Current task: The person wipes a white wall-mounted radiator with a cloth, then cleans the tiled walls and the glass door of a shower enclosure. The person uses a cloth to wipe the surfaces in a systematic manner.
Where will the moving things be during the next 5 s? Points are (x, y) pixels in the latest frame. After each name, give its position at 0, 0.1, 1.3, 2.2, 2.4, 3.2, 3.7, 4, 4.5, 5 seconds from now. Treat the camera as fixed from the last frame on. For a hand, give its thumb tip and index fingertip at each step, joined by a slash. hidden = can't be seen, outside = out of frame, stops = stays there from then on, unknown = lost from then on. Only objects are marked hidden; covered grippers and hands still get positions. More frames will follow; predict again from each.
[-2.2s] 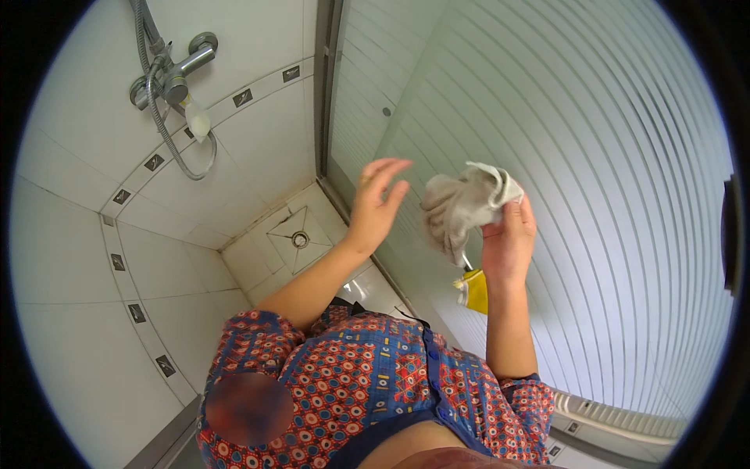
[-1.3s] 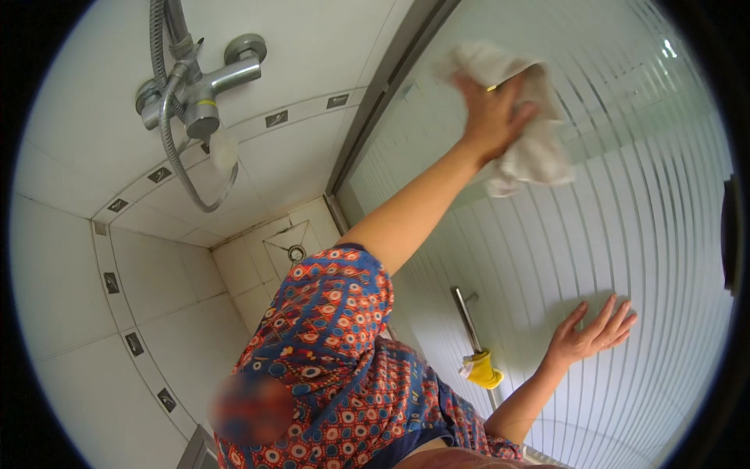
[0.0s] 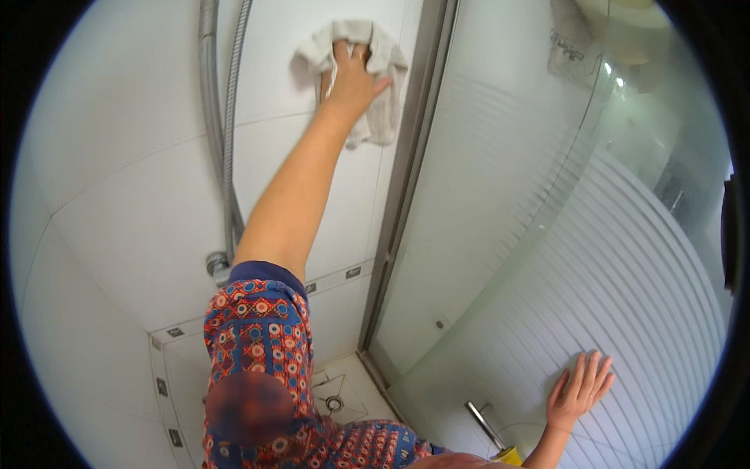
off-white cleaning cloth: (357, 73) (363, 47) (357, 362) (103, 54) hidden hidden (90, 298) (107, 201) (165, 305) (204, 399)
left hand: (389, 74)/(370, 46) (391, 43)/(371, 17) (358, 334)/(349, 304) (163, 290)/(119, 277) (167, 287)/(123, 275) (165, 289)/(123, 278) (189, 344)/(166, 334) (251, 424)/(236, 421) (251, 394)/(232, 385) (230, 393)/(207, 388)
right hand: (575, 372)/(586, 355) (574, 374)/(586, 357) (358, 323)/(339, 324) (131, 63)/(116, 58) unknown

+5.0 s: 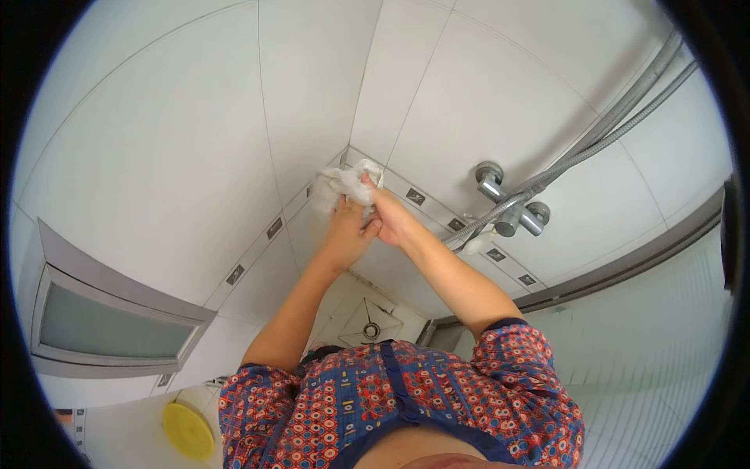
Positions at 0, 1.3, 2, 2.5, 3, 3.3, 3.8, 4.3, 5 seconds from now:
off-white cleaning cloth: (347, 188) (413, 24) (426, 50) (398, 126) (379, 184) (455, 73) (359, 182) (382, 236) (540, 98)
left hand: (367, 214)/(360, 189) (176, 195)/(170, 171) (177, 195)/(170, 170) (182, 191)/(178, 167) (186, 187)/(181, 162) (190, 189)/(181, 164) (181, 192)/(170, 164) (183, 190)/(169, 162) (187, 186)/(177, 159)
right hand: (368, 175)/(359, 178) (407, 12)/outside (431, 71)/(424, 47) (419, 20)/(417, 0) (379, 179)/(376, 171) (461, 61)/(456, 45) (361, 196)/(359, 191) (387, 221)/(384, 220) (518, 73)/(530, 76)

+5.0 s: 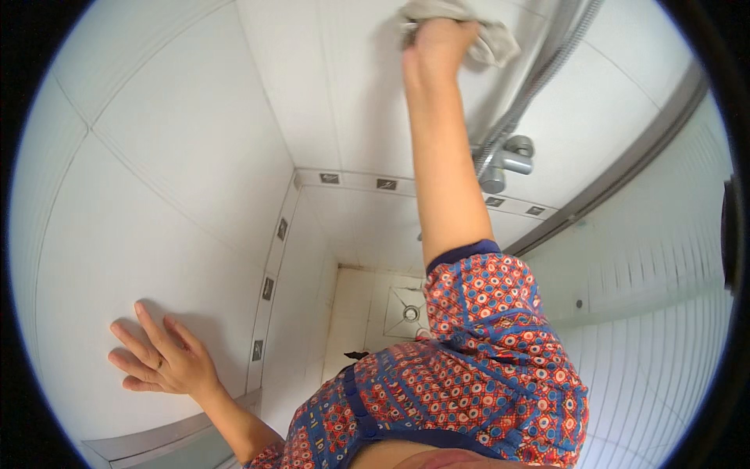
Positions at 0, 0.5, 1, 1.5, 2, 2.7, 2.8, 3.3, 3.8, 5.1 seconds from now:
off-white cleaning cloth: (469, 28) (376, 71) outside hidden (665, 41) hidden outside hidden hidden (618, 77)
right hand: (431, 12)/(446, 9) (373, 89)/(374, 64) outside unknown

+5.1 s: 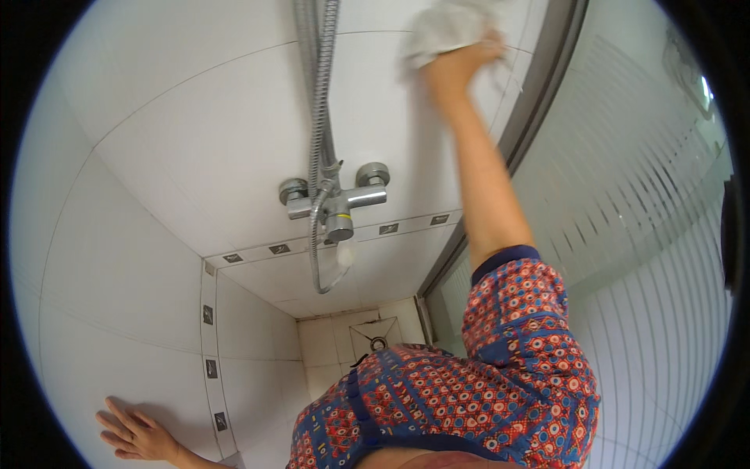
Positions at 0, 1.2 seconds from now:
off-white cleaning cloth: (451, 33) (462, 197)
left hand: (125, 410)/(108, 403) (136, 402)/(118, 392)
right hand: (427, 32)/(446, 9) (475, 170)/(469, 165)

